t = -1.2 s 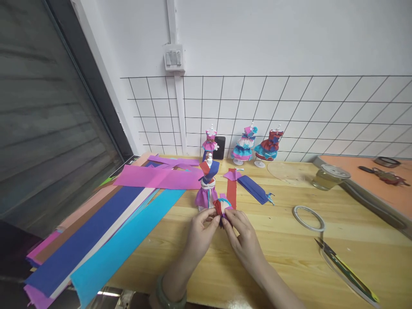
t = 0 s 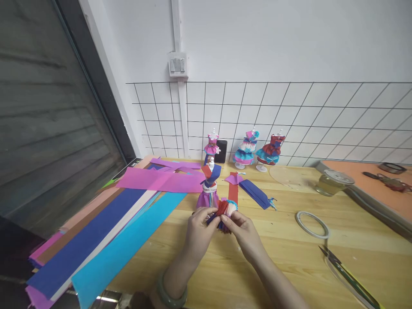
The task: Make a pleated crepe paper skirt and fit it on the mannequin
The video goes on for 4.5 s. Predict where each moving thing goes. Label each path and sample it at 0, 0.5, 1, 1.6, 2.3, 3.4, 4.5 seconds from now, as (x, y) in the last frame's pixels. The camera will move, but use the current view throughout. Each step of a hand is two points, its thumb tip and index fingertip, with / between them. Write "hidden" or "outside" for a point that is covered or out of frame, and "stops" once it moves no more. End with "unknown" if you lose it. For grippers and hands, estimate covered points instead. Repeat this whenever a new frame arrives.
pleated multicolor crepe paper skirt: (224, 213) (228, 212) (231, 211) (237, 183) (245, 174) stops
small mannequin with blue-red bodice and striped skirt: (209, 186) (209, 186) (210, 187) (214, 186) (229, 184) stops
left hand: (218, 217)/(219, 210) (220, 218)/(222, 209) (211, 190)/(201, 178) (216, 182)/(210, 170) (228, 176)/(227, 164) (229, 173)/(236, 166) (231, 174)/(237, 165)
right hand: (223, 218)/(224, 224) (227, 213)/(223, 213) (234, 206)/(228, 205) (239, 182)/(235, 185) (247, 173)/(240, 173) (248, 175)/(244, 173) (245, 174)/(242, 169)

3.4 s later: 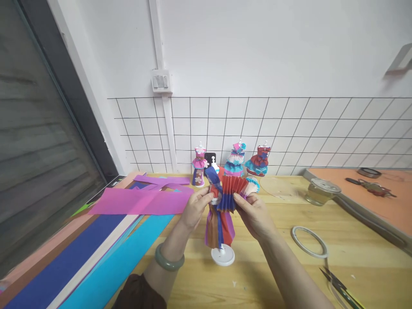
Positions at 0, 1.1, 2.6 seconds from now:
left hand: (216, 193)/(223, 185) (218, 195)/(224, 183) (224, 197)/(228, 186)
right hand: (235, 195)/(232, 192) (232, 194)/(229, 187) (227, 197)/(227, 200)

